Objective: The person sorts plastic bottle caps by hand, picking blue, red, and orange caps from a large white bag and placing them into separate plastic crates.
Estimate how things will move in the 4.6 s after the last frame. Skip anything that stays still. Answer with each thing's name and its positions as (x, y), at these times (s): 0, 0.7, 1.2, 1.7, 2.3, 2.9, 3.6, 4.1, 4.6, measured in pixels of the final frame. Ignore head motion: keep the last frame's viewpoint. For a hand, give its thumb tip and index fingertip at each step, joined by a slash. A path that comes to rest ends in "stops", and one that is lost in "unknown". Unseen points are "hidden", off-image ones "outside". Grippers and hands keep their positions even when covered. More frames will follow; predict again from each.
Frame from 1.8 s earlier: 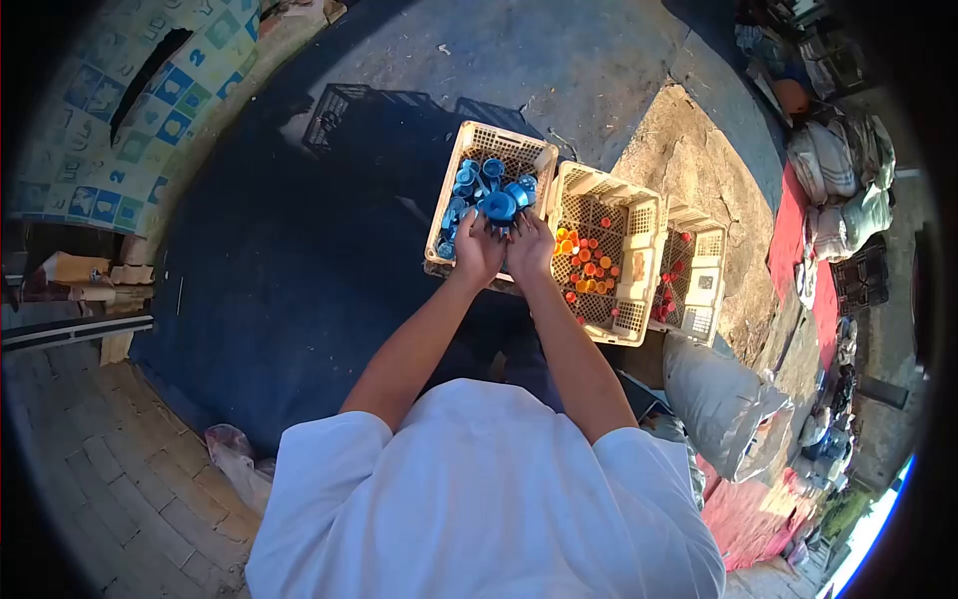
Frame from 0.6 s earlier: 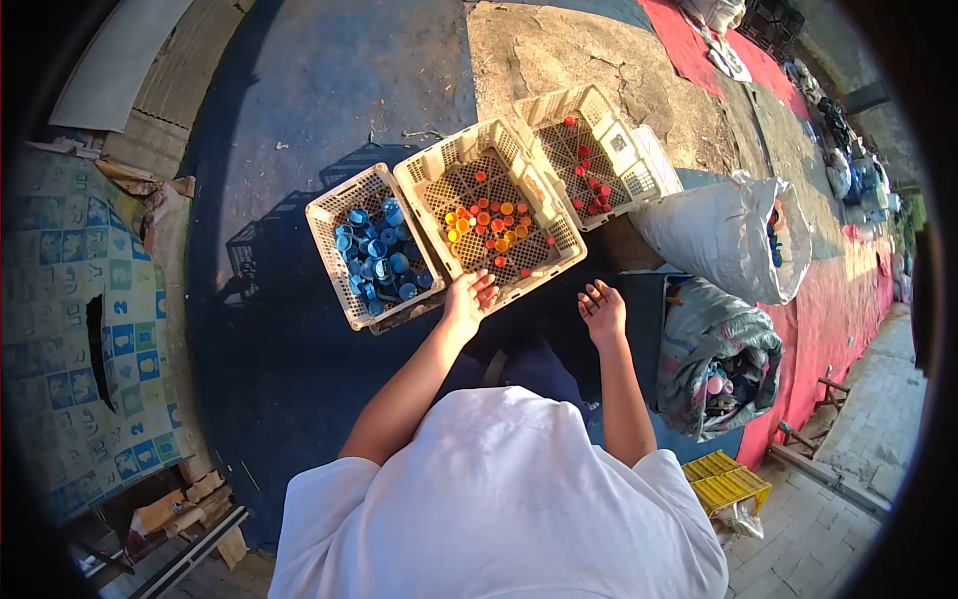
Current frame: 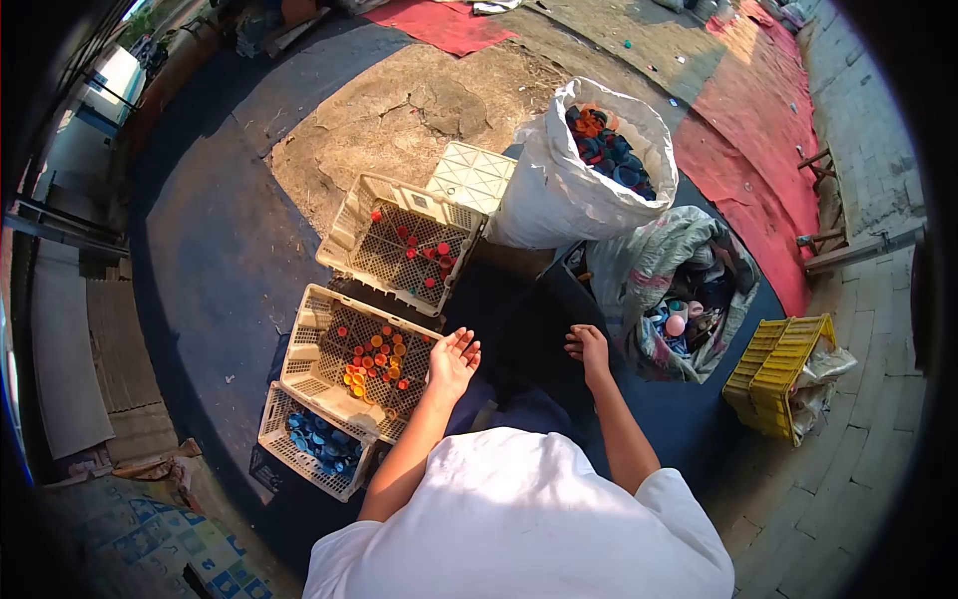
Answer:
bunch of blue lids: hidden hidden hidden (627, 170) (662, 136) (610, 141) (612, 130) (592, 135) (577, 128)
left hand: (453, 334)/(462, 330) (525, 156)/(546, 160) (546, 144)/(568, 147) (556, 135)/(576, 140) (587, 126)/(602, 134) (599, 120)/(605, 128) (587, 105)/(610, 122) (576, 110)/(598, 116) (560, 105)/(583, 105)
right hand: (577, 329)/(572, 328) (637, 180)/(632, 180) (615, 170)/(630, 144) (615, 176)/(626, 161) (677, 132)/(667, 128) (629, 134)/(619, 129) (605, 130)/(618, 110) (615, 119)/(621, 105) (626, 176)/(633, 175)

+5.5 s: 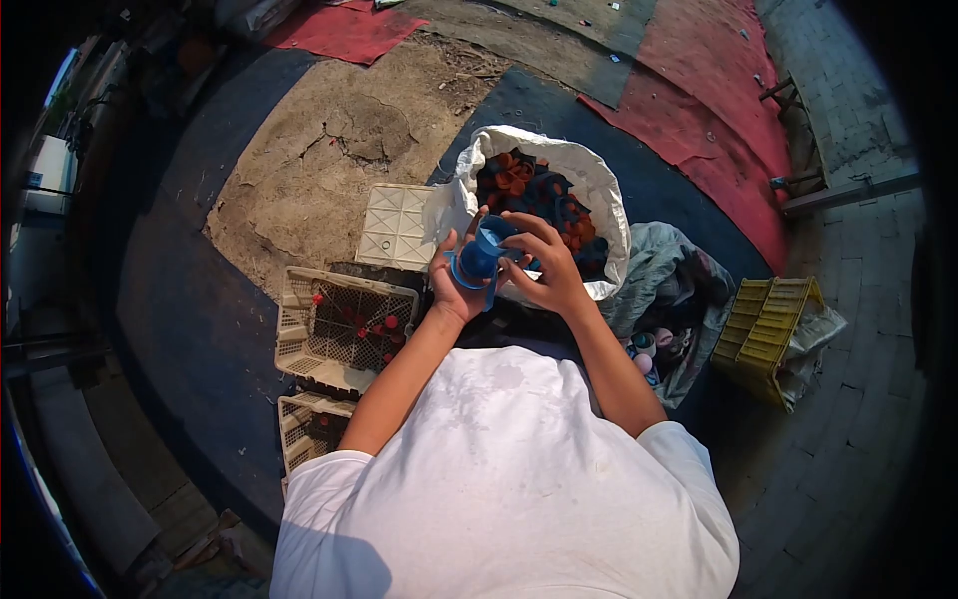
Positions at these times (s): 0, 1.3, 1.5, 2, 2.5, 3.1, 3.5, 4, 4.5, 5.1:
bunch of blue lids: (481, 255) (456, 254) (458, 247) (471, 246) (477, 247) (478, 244) (478, 239) (479, 251) (471, 254) (467, 241)
blue flip lid: hidden hidden (534, 167) (556, 194) (573, 210) (533, 201) hidden hidden hidden hidden
left hand: (451, 229)/(485, 210) (421, 236)/(453, 209) (423, 229)/(454, 203) (438, 226)/(473, 201) (445, 226)/(486, 207) (446, 220)/(489, 205) (441, 222)/(480, 204) (441, 224)/(476, 203) (438, 231)/(471, 211) (425, 226)/(455, 212)
right hand: (506, 266)/(507, 247) (516, 167)/(534, 158) (523, 175)/(537, 160) (562, 201)/(573, 195) (570, 205)/(577, 202) (526, 223)/(536, 206) (489, 271)/(473, 253) (547, 226)/(560, 218) (549, 235)/(557, 231) (497, 229)/(511, 191)

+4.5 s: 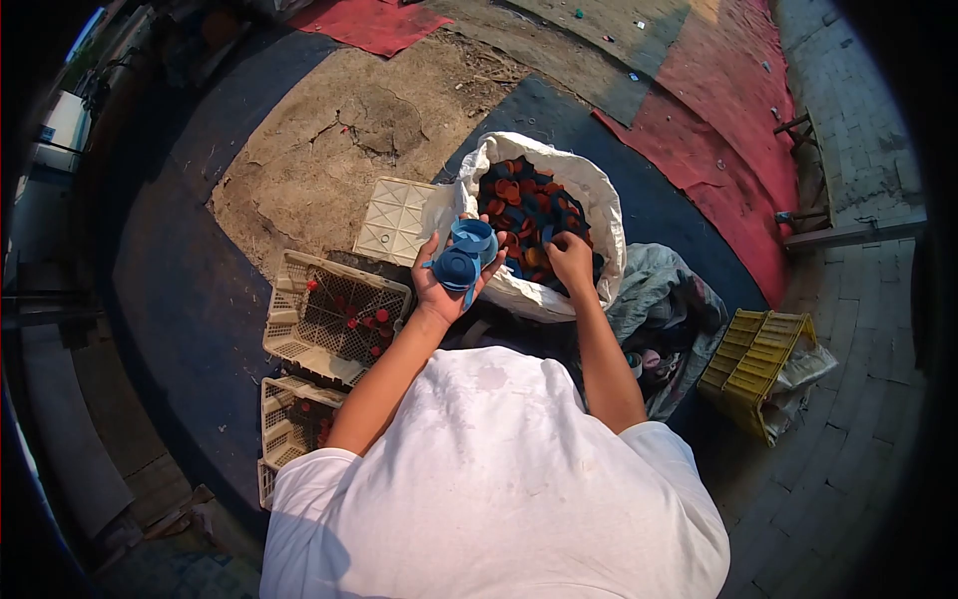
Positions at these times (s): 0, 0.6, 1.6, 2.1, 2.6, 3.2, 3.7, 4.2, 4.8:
bunch of blue lids: (464, 258) (461, 244) (397, 310) (361, 400) (334, 513) (342, 556) (325, 550) (300, 550) (277, 548)
left hand: (434, 231)/(469, 214) (422, 225)/(454, 214) (363, 313)/(373, 279) (341, 410)/(335, 381) (317, 524)/(310, 502) (331, 566)/(324, 554) (317, 559)/(312, 548) (291, 557)/(288, 547) (270, 552)/(269, 543)
right hand: (546, 246)/(554, 243) (492, 235)/(510, 199) (415, 292)/(395, 259) (363, 378)/(339, 354) (326, 502)/(310, 485) (326, 543)/(320, 538) (308, 541)/(306, 538) (286, 536)/(286, 534) (262, 539)/(263, 536)

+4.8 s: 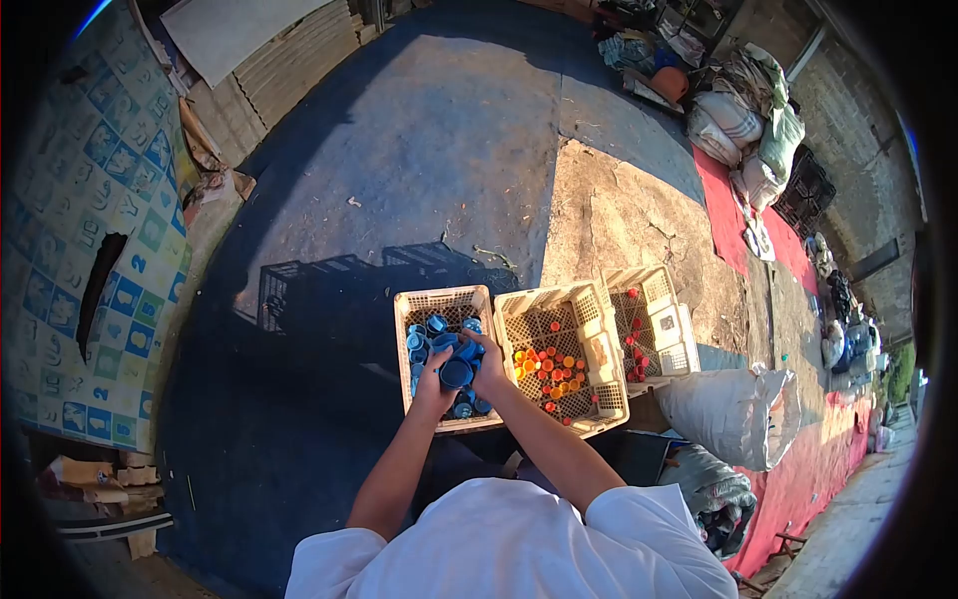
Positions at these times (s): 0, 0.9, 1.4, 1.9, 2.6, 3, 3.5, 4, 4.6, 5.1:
left hand: (449, 351)/(449, 342) (429, 333)/(448, 334) (432, 363)/(450, 363) (508, 388)/(522, 380) (671, 438)/(677, 442) (714, 426)/(715, 432) (755, 381)/(756, 389) (750, 378)/(752, 385) (764, 381)/(766, 388) (775, 394)/(778, 400)
right hand: (473, 333)/(460, 330) (472, 324)/(460, 335) (484, 349)/(471, 355) (571, 397)/(561, 392) (699, 510)/(694, 505) (710, 505)/(706, 501) (779, 456)/(779, 455) (771, 407)/(774, 406) (772, 412)/(773, 416) (779, 426)/(781, 430)

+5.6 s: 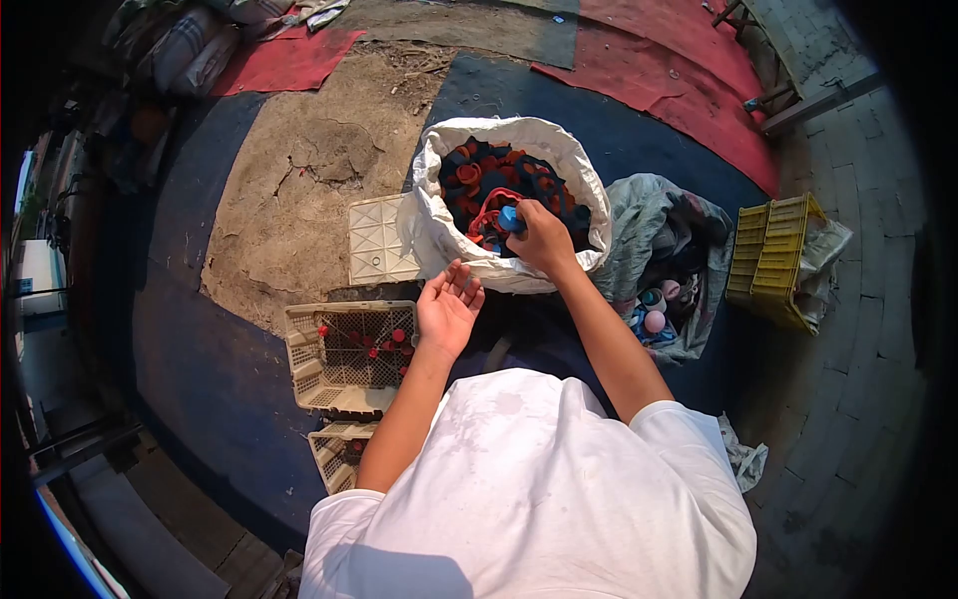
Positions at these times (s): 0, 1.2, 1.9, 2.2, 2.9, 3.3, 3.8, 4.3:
round blue cap: (512, 220) (472, 275) (447, 281) (451, 282) (472, 268) (486, 241) hidden hidden
blue lid with strap: hidden hidden hidden hidden (538, 173) (523, 193) (482, 235) (466, 230)
left hand: (441, 276)/(456, 263) (449, 244)/(464, 235) (424, 262)/(442, 250) (429, 263)/(447, 252) (449, 247)/(469, 236) (455, 226)/(474, 212) (443, 218)/(464, 202) (452, 217)/(453, 205)
right hand: (513, 238)/(519, 216) (493, 252)/(493, 217) (512, 173)/(524, 165) (513, 168)/(523, 164) (550, 163)/(542, 172) (539, 172)/(534, 188) (494, 214)/(495, 230) (502, 198)/(498, 209)

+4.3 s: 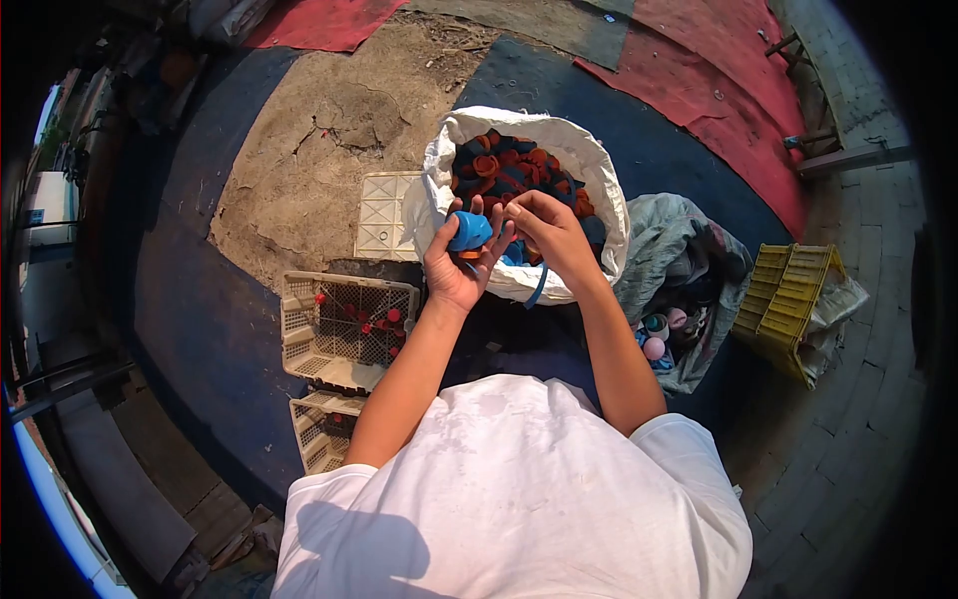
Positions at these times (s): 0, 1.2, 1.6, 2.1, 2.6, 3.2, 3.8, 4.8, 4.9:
blue lid with strap: (469, 232) (472, 222) (478, 223) (493, 228) (492, 233) (499, 238) (494, 245) (495, 237) (489, 237)
blue lid with strap: hidden hidden hidden hidden hidden hidden (567, 218) (533, 225) (518, 235)
left hand: (454, 217)/(459, 203) (448, 201)/(474, 200) (461, 203)/(475, 196) (453, 213)/(482, 195) (462, 209)/(490, 203) (471, 213)/(500, 209) (467, 223)/(494, 217) (460, 219)/(493, 206) (454, 221)/(491, 207)
right hand: (510, 206)/(505, 216) (499, 256)/(497, 242) (533, 205)/(538, 190) (391, 244)/(406, 220) (552, 191)/(553, 173) (577, 249)/(589, 201) (561, 243)/(585, 196) (514, 227)/(522, 200) (498, 240)/(504, 211)

